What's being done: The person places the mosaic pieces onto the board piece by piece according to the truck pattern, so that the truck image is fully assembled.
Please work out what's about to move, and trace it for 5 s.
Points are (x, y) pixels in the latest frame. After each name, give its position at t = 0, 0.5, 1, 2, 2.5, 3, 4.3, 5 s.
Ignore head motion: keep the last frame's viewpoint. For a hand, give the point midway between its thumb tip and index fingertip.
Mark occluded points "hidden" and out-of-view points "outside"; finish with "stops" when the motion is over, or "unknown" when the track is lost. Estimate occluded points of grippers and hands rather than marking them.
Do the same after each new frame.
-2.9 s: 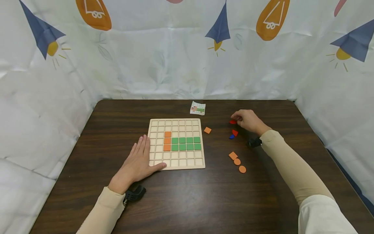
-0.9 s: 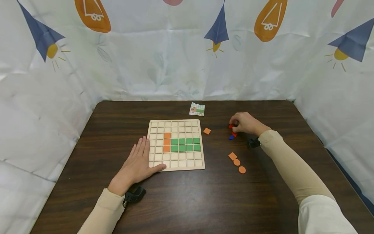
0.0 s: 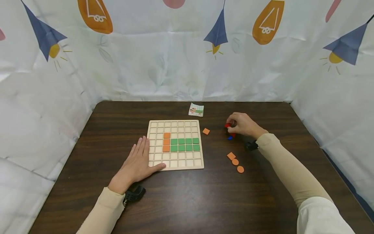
red quarter-circle mosaic piece: (228, 125) (224, 127) (217, 128) (192, 128) (183, 129) (172, 131) (160, 134) (159, 135)
right hand: (223, 128) (219, 130) (212, 130) (187, 131) (178, 132) (166, 134) (153, 136) (152, 137)

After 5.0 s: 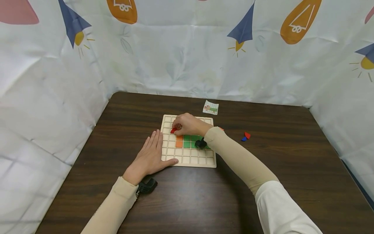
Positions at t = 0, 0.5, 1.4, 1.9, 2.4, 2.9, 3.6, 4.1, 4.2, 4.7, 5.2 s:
right hand: (167, 131) (167, 131) (176, 130) (190, 131) (207, 128) (224, 128) (238, 130) (243, 132) stops

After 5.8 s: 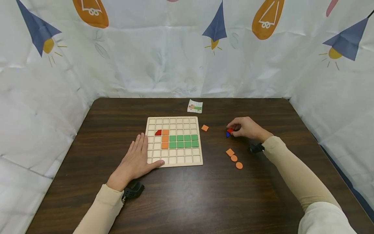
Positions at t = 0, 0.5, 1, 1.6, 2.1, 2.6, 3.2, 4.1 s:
red quarter-circle mosaic piece: (230, 131) (227, 127) (216, 126) (205, 125) (195, 126) (186, 127) (173, 130) (153, 137)
right hand: (225, 131) (221, 130) (210, 128) (199, 127) (189, 128) (180, 128) (167, 133) (146, 139)

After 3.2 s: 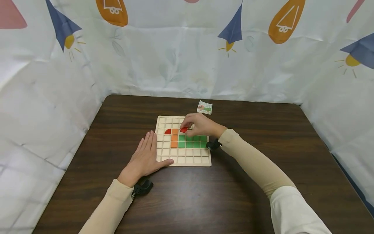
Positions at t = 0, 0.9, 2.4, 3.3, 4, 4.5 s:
red quarter-circle mosaic piece: (184, 130) (164, 135) (160, 137) stops
right hand: (178, 132) (156, 137) (152, 139) (153, 136) (170, 129) (185, 126)

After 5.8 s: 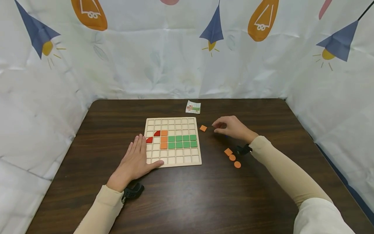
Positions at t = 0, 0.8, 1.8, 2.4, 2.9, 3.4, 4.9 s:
small blue mosaic piece: hidden hidden (224, 132) (223, 132) (223, 132) (220, 128) (181, 127)
right hand: (208, 130) (217, 134) (219, 133) (218, 134) (217, 133) (212, 129) (174, 128)

